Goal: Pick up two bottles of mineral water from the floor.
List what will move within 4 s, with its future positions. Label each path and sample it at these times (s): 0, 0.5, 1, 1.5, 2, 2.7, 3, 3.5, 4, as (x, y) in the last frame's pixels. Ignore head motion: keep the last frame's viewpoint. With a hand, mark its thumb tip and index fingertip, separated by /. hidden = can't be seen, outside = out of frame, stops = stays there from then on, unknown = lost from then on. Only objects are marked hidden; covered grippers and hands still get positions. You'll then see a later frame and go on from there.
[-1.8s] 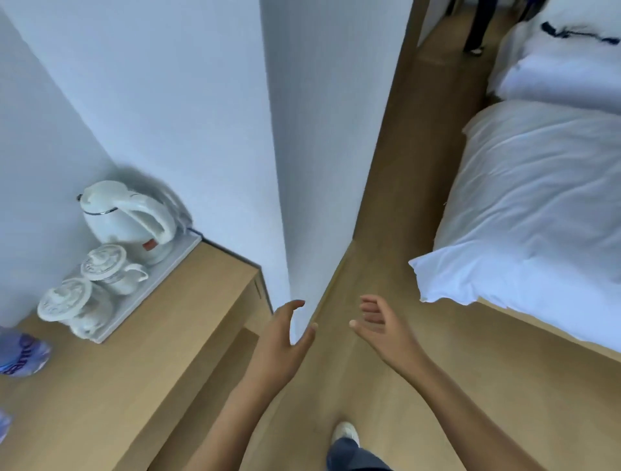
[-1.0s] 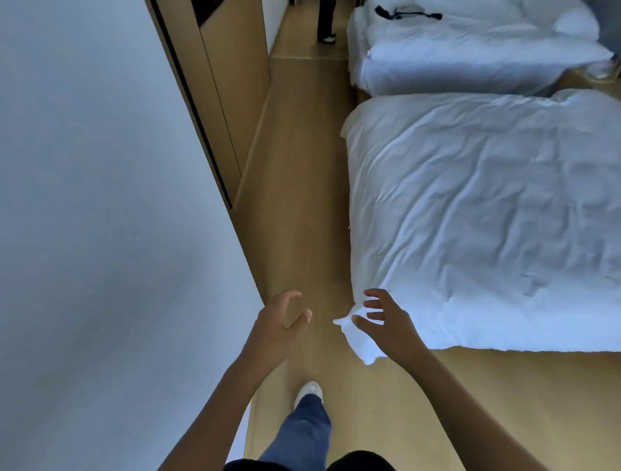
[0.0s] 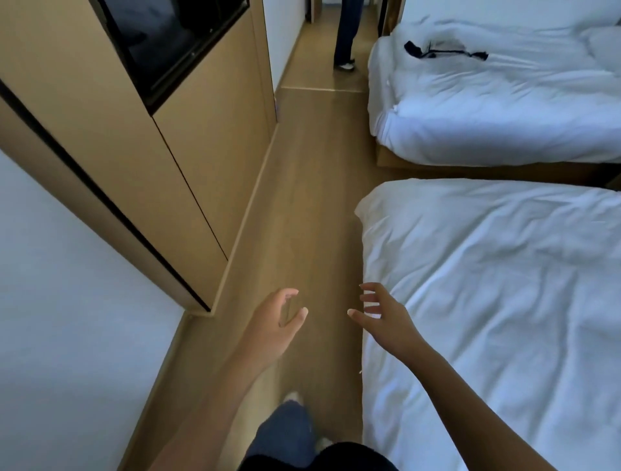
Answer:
left hand: (307, 307)/(300, 288) (297, 157)/(295, 152) (305, 99)/(303, 97) (321, 56)/(318, 55) (312, 28)/(310, 27) (326, 4)/(323, 4) outside outside outside
right hand: (347, 308)/(359, 287) (323, 166)/(334, 160) (330, 108)/(337, 105) (339, 64)/(344, 62) (327, 34)/(332, 33) (339, 10)/(342, 10) (339, 4)/(341, 4) outside outside

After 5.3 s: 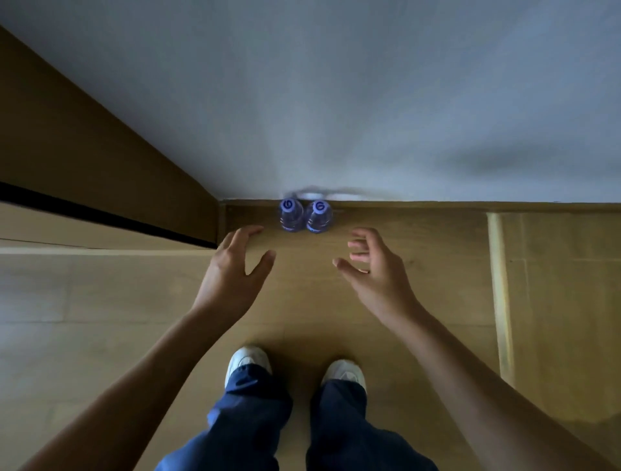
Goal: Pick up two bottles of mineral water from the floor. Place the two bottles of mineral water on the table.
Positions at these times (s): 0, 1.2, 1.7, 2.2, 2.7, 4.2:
clear water bottle with blue cap and label: (291, 215) (292, 213) (288, 228) (282, 206) outside hidden
clear water bottle with blue cap and label: (318, 216) (319, 214) (322, 227) (325, 208) (237, 118) hidden
left hand: (273, 251)/(263, 228) (302, 223)/(294, 201) (300, 235)/(291, 211) (299, 215)/(292, 183) unknown
right hand: (332, 260)/(347, 232) (308, 225)/(315, 205) (310, 235)/(320, 217) (313, 218)/(319, 195) unknown

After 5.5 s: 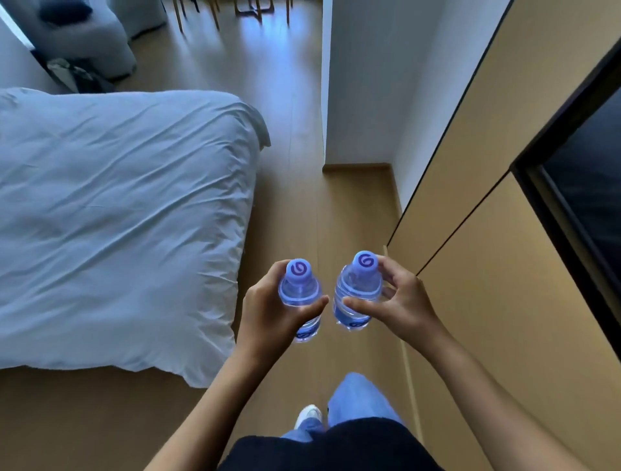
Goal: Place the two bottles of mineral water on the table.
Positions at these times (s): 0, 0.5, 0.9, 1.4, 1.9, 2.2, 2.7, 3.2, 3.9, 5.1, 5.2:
clear water bottle with blue cap and label: (301, 299) (320, 144) (300, 70) (267, 15) outside outside outside outside outside outside outside
clear water bottle with blue cap and label: (357, 290) (355, 140) (327, 75) (290, 17) outside outside outside outside outside outside outside
left hand: (327, 300)/(305, 270) (338, 142)/(322, 126) (313, 69)/(302, 58) (277, 17)/(268, 5) outside outside outside outside outside outside outside
right hand: (346, 304)/(356, 263) (344, 149)/(350, 128) (320, 83)/(324, 68) (284, 25)/(290, 14) outside outside outside outside outside outside outside

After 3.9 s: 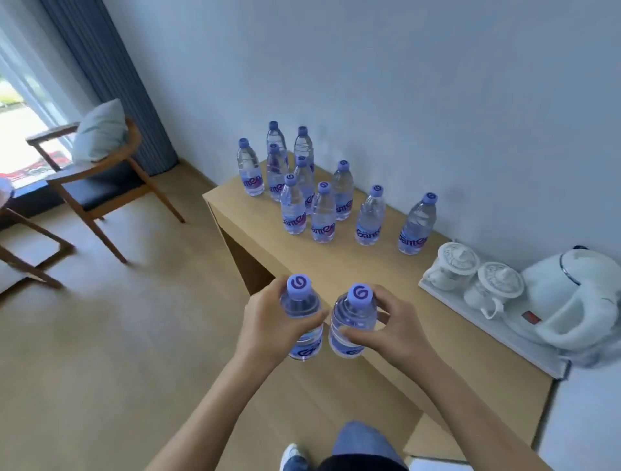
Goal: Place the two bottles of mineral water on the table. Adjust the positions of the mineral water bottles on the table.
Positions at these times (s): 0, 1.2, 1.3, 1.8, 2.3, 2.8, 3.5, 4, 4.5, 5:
clear water bottle with blue cap and label: (302, 317) (363, 223) (362, 222) (356, 218) (356, 218) hidden hidden hidden hidden hidden
clear water bottle with blue cap and label: (352, 320) (389, 224) (388, 223) (384, 213) (384, 213) hidden hidden hidden hidden hidden
clear water bottle with blue cap and label: (277, 144) (277, 144) (277, 144) (277, 144) (277, 144) (277, 144) (272, 143) (260, 105) outside outside
left hand: (330, 312)/(310, 294) (377, 218)/(355, 216) (376, 217)/(355, 216) (352, 178)/(344, 170) (277, 118)/(272, 113) (216, 82)/(214, 76) (237, 91)/(235, 85) (245, 88)/(254, 81) (246, 17)/outside outside
right hand: (343, 333)/(345, 296) (390, 236)/(387, 218) (389, 235)/(385, 217) (375, 188)/(374, 173) (306, 149)/(306, 133) (253, 117)/(258, 105) (262, 137)/(275, 131) (255, 97)/(264, 91) outside outside

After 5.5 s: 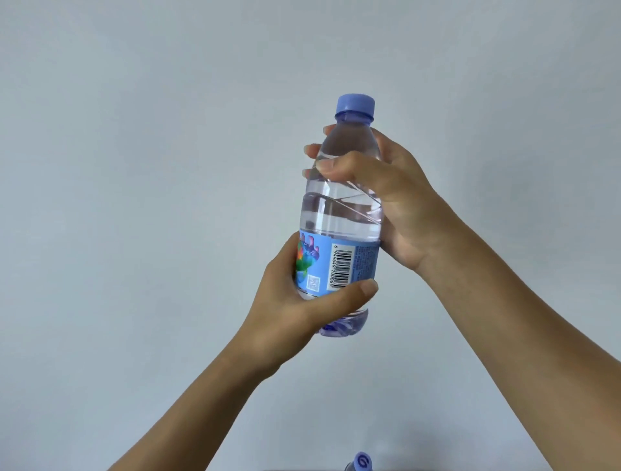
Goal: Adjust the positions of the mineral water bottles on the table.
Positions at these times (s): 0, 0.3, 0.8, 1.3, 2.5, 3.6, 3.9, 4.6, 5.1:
clear water bottle with blue cap and label: (341, 218) (334, 182) (374, 151) (379, 181) (396, 209) (343, 234) (304, 280) (271, 430) outside
left hand: (371, 293)/(348, 248) (372, 248)/(342, 209) (393, 235)/(383, 198) (427, 258)/(384, 213) (428, 297)/(407, 256) (378, 314)/(343, 268) (327, 352)/(308, 305) outside/(271, 448) outside
right hand: (324, 171)/(322, 145) (304, 133)/(318, 121) (364, 108)/(352, 88) (350, 138)/(365, 121) (390, 161)/(366, 138) (338, 184)/(341, 173) (294, 244)/(297, 222) (256, 425)/(265, 396) outside

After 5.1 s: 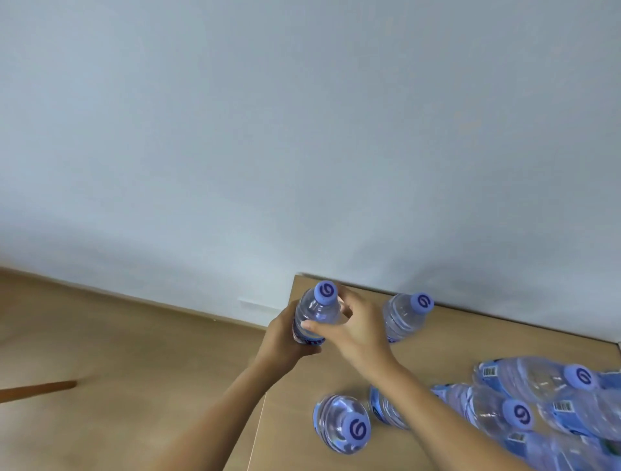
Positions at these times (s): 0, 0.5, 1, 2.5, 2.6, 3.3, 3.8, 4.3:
clear water bottle with blue cap and label: (316, 314) (314, 305) (321, 269) stops
clear water bottle with blue cap and label: (406, 317) (406, 317) (406, 317) (403, 317) (402, 316) (442, 272) (474, 246) (505, 262)
left hand: (318, 351)/(315, 309) (321, 335)/(311, 299) (323, 299)/(314, 267) (365, 328)/(355, 308) (364, 329)/(354, 306) (428, 333)/(414, 282) (470, 315)/(445, 265) (496, 346)/(462, 273)
right hand: (302, 324)/(319, 305) (304, 321)/(312, 287) (312, 281)/(321, 248) (382, 307)/(399, 290) (384, 306)/(397, 294) (433, 255)/(446, 241) (439, 193)/(469, 179) (487, 203)/(490, 181)

